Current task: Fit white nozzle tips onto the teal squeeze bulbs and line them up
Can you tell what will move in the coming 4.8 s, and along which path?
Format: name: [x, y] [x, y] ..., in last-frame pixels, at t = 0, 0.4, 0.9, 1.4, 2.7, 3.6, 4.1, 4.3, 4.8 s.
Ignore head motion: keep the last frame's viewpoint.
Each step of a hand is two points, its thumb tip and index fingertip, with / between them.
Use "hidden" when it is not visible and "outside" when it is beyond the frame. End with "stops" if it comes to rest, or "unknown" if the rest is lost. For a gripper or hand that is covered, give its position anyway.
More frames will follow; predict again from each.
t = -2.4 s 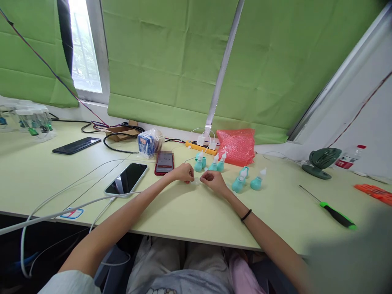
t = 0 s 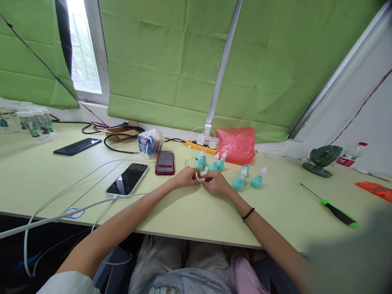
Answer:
right hand: [203, 182]/[200, 180] [202, 184]/[199, 179] [202, 184]/[200, 180] [202, 183]/[199, 180] [201, 183]/[198, 178] [200, 183]/[197, 179] [200, 183]/[196, 181] [200, 184]/[196, 181] [212, 165]/[210, 159]

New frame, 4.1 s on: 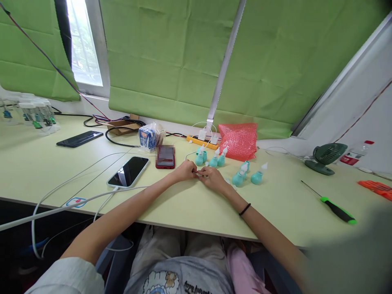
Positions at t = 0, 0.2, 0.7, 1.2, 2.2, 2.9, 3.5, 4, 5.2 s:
teal squeeze bulb: [246, 165] [246, 165] [246, 165] [246, 165] [195, 176] [196, 170] [196, 168] [196, 172] [192, 170]
translucent white nozzle: [198, 173] [199, 173] [198, 173] [197, 174] [192, 154] [199, 166] hidden hidden [199, 166]
left hand: [197, 176]/[194, 177] [197, 177]/[195, 176] [197, 177]/[199, 173] [195, 178]/[199, 174] [195, 155]/[193, 152] [197, 162]/[200, 166] [194, 173]/[198, 160] [194, 176]/[200, 172] [195, 166]/[199, 166]
right hand: [199, 177]/[196, 175] [199, 178]/[196, 175] [212, 159]/[210, 153] [248, 164]/[244, 159] [195, 174]/[197, 173] [202, 166]/[202, 168] [207, 171]/[206, 163] [214, 176]/[214, 176] [204, 162]/[207, 167]

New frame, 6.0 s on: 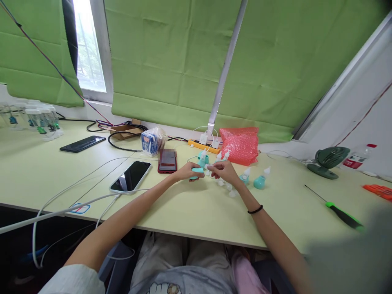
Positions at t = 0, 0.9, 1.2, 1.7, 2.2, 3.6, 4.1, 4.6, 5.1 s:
teal squeeze bulb: [197, 171] [201, 176] [202, 179] [199, 172] [198, 170] [201, 176] [204, 179] [197, 167] [197, 166]
translucent white nozzle: [207, 170] [211, 172] [211, 171] [210, 170] [208, 168] [206, 173] [207, 176] [203, 163] [202, 163]
left hand: [203, 176]/[201, 177] [208, 185]/[203, 182] [204, 184]/[203, 180] [208, 177]/[204, 176] [208, 175]/[201, 176] [201, 179]/[199, 177] [205, 182]/[202, 177] [204, 168]/[201, 168] [202, 163]/[200, 167]
right hand: [210, 169]/[210, 173] [213, 167]/[210, 166] [213, 169]/[208, 167] [212, 168]/[212, 165] [209, 168]/[211, 167] [207, 175]/[208, 180] [207, 176]/[209, 183] [216, 173]/[215, 174] [214, 177]/[211, 175]

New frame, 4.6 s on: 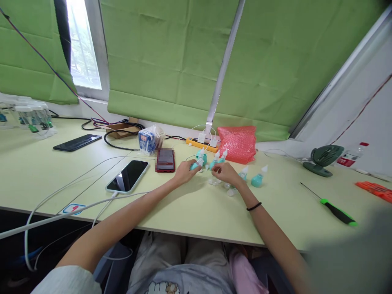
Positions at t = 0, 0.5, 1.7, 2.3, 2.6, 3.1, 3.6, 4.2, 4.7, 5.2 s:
teal squeeze bulb: [194, 166] [194, 165] [194, 169] [195, 172] [197, 173] [198, 171] [185, 143] [184, 154] [193, 160] [192, 159]
translucent white nozzle: [200, 162] [200, 162] [204, 168] [206, 171] [206, 171] [207, 169] [190, 136] [183, 144] [196, 150] [195, 150]
left hand: [201, 167]/[199, 167] [200, 162]/[198, 166] [201, 171]/[200, 168] [203, 175]/[204, 171] [204, 176]/[205, 172] [206, 173]/[206, 169] [190, 141]/[188, 140] [186, 148]/[182, 149] [196, 155]/[193, 153] [198, 185]/[205, 172]
right hand: [214, 172]/[213, 173] [212, 176]/[208, 174] [210, 167]/[207, 165] [211, 171]/[208, 168] [212, 171]/[209, 169] [212, 165]/[210, 165] [211, 160]/[210, 161] [207, 163]/[206, 165] [204, 181]/[200, 183] [210, 182]/[206, 175]

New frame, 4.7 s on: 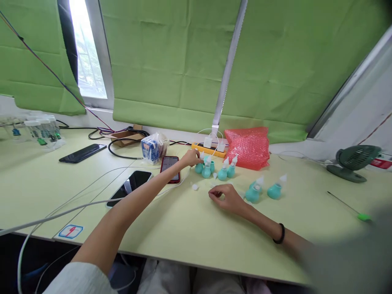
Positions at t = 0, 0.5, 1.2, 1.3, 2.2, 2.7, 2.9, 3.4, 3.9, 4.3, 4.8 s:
translucent white nozzle: [213, 186] [213, 186] [212, 195] [213, 198] [209, 198] [209, 197] [210, 196] [201, 198] stops
left hand: [202, 162]/[199, 160] [206, 199]/[213, 184] [198, 192]/[209, 176] [197, 191]/[209, 175] [182, 178]/[184, 177] [178, 176]/[181, 180] [185, 179]/[185, 182] [196, 191]/[199, 189] [202, 191]/[204, 192] stops
right hand: [212, 194]/[208, 197] [219, 194]/[214, 187] [219, 190]/[213, 189] [220, 191]/[214, 192] [212, 197]/[210, 196] [213, 196]/[209, 194] [214, 195]/[210, 192] [207, 199]/[204, 198] [207, 195]/[204, 188] stops

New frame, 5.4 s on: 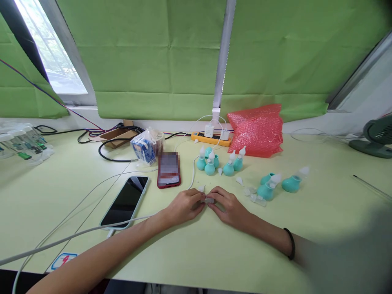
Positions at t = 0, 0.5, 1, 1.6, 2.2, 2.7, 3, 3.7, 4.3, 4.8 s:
teal squeeze bulb: [208, 152] [208, 152] [208, 152] [208, 152] [208, 152] [208, 152] [219, 131] [204, 209] [204, 203] [195, 204]
translucent white nozzle: [209, 200] [207, 200] [205, 202] [207, 204] [206, 202] [198, 191] [197, 188] [204, 195] [213, 195] [210, 204]
left hand: [204, 204]/[207, 201] [203, 204]/[207, 199] [208, 206]/[208, 200] [209, 207]/[205, 204] [207, 206]/[207, 198] [202, 194]/[205, 186] [200, 192]/[200, 182] [203, 200]/[200, 192] [210, 212]/[209, 198] [203, 210]/[201, 209]
right hand: [212, 204]/[206, 200] [212, 204]/[206, 201] [212, 208]/[210, 207] [212, 210]/[208, 207] [221, 179]/[217, 170] [218, 161]/[215, 156] [223, 134]/[224, 130] [206, 204]/[206, 186] [212, 198]/[210, 194] [213, 210]/[205, 201]

